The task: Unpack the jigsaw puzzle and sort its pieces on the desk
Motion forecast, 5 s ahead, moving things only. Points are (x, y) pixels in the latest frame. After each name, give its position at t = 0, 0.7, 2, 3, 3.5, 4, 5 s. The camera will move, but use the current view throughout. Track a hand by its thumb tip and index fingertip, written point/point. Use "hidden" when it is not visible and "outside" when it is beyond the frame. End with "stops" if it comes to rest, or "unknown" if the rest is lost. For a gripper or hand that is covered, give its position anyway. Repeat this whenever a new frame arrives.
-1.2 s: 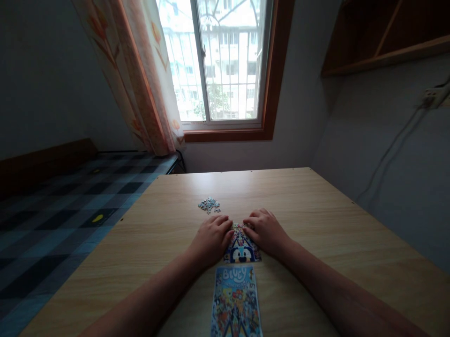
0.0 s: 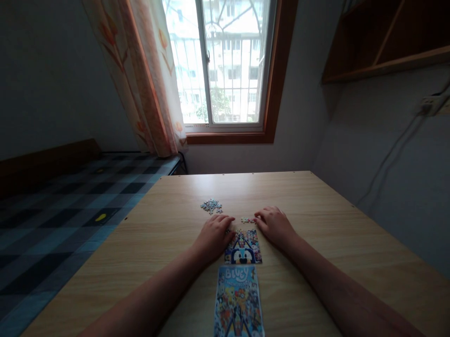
small strip of jigsaw pieces: (248, 221) (247, 225) (238, 224) (246, 223) (231, 225) (224, 219) hidden
left hand: (232, 233)/(236, 222) (233, 231)/(237, 221) (232, 223)/(233, 228) (205, 210)/(205, 216) (187, 202)/(191, 209) (195, 204)/(196, 214) (218, 221)/(224, 220)
right hand: (255, 219)/(255, 219) (254, 222)/(252, 221) (243, 226)/(242, 228) (257, 224)/(249, 227) (236, 233)/(231, 227) (223, 215)/(227, 226) (251, 230)/(249, 230)

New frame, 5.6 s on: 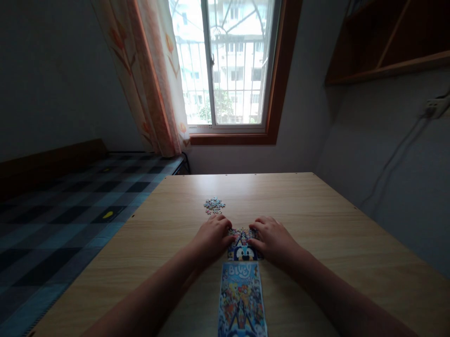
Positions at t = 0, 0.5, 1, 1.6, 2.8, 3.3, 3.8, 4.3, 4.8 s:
small strip of jigsaw pieces: hidden (235, 228) (239, 224) (240, 227) (246, 224) (243, 226) hidden hidden hidden
left hand: (234, 237)/(232, 232) (232, 231)/(232, 230) (237, 225)/(235, 225) (236, 226)/(235, 224) (203, 213)/(205, 211) (234, 226)/(236, 222) (214, 214)/(218, 211) (246, 238)/(247, 231) (242, 235)/(244, 232)
right hand: (249, 241)/(249, 230) (246, 237)/(242, 224) (245, 230)/(242, 233) (245, 227)/(245, 230) (250, 224)/(248, 227) (245, 227)/(243, 230) (246, 236)/(249, 227) (249, 238)/(252, 229) (252, 231)/(252, 228)

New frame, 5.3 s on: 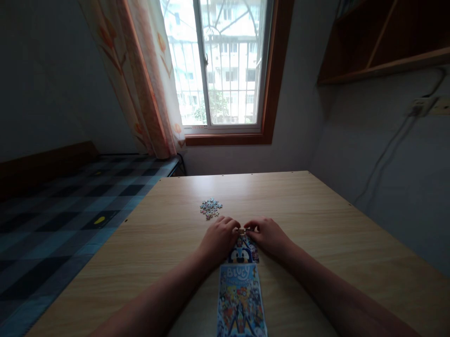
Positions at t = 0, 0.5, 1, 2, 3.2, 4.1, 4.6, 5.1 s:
left hand: (237, 230)/(240, 231) (233, 224)/(236, 225) (202, 210)/(204, 207) (212, 213)/(212, 219) (204, 210)/(204, 212) (232, 238)/(228, 238) (233, 240)/(228, 239) (232, 237)/(230, 234)
right hand: (249, 233)/(243, 230) (247, 228)/(244, 230) (249, 226)/(245, 227) (248, 225)/(242, 223) (243, 237)/(237, 236) (240, 247)/(237, 236) (239, 246)/(237, 233) (239, 245)/(238, 231)

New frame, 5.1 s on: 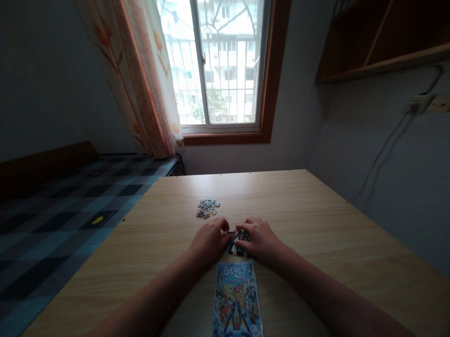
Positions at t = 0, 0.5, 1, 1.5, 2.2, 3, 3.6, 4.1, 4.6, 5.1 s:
small cluster of jigsaw pieces: hidden hidden (233, 229) (236, 232) (235, 228) (236, 226) (215, 213) hidden hidden hidden
left hand: (229, 236)/(227, 233) (232, 235)/(235, 231) (230, 227)/(232, 232) (232, 231)/(232, 236) (236, 231)/(236, 234) (234, 226)/(232, 222) (214, 212)/(214, 209) (213, 213)/(217, 210) (238, 246)/(234, 239) (238, 246)/(234, 237)
right hand: (236, 244)/(235, 230) (236, 239)/(235, 229) (237, 234)/(237, 231) (240, 238)/(241, 233) (238, 230)/(234, 220) (239, 230)/(240, 217) (248, 224)/(244, 222) (260, 246)/(260, 238) (253, 247)/(255, 241) (253, 248)/(254, 236)

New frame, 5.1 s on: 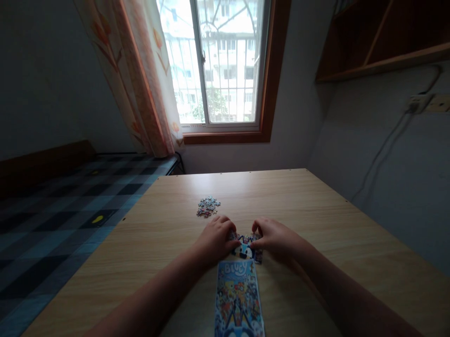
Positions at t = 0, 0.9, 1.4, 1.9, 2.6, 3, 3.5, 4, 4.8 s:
small cluster of jigsaw pieces: hidden (240, 230) (239, 228) (240, 225) (206, 212) hidden hidden hidden hidden
left hand: (238, 244)/(235, 235) (240, 231)/(239, 233) (237, 228)/(236, 235) (238, 226)/(239, 233) (204, 208)/(203, 209) (226, 224)/(226, 221) (235, 239)/(235, 236) (235, 240)/(236, 232) (240, 242)/(240, 235)
right hand: (253, 246)/(254, 234) (240, 233)/(242, 231) (242, 231)/(242, 224) (241, 225)/(246, 224) (255, 227)/(251, 225) (248, 246)/(248, 235) (242, 252)/(244, 240) (243, 253)/(243, 237) (247, 254)/(245, 237)

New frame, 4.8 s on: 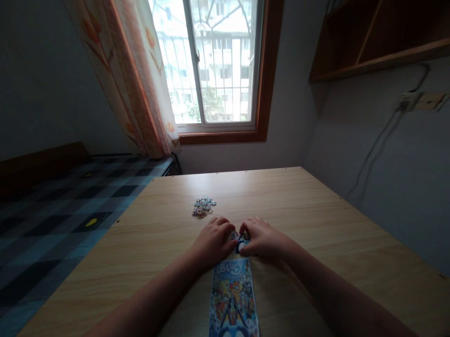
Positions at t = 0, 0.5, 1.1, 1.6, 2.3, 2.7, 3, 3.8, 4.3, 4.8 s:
small jigsaw piece: hidden hidden hidden hidden hidden hidden hidden (233, 231) (239, 228) (240, 221)
left hand: (235, 242)/(236, 235) (235, 240)/(236, 232) (233, 236)/(235, 235) (229, 235)/(232, 236) (230, 231)/(233, 234) (231, 231)/(233, 231) (226, 228)/(230, 228) (227, 230)/(230, 234) (208, 213)/(211, 214) (225, 221)/(228, 213)
right hand: (243, 253)/(241, 237) (245, 254)/(242, 233) (246, 252)/(236, 235) (256, 235)/(246, 235) (244, 232)/(237, 235) (239, 233)/(237, 238) (239, 232)/(239, 237) (237, 240)/(232, 243) (239, 231)/(237, 232) (239, 225)/(240, 227)

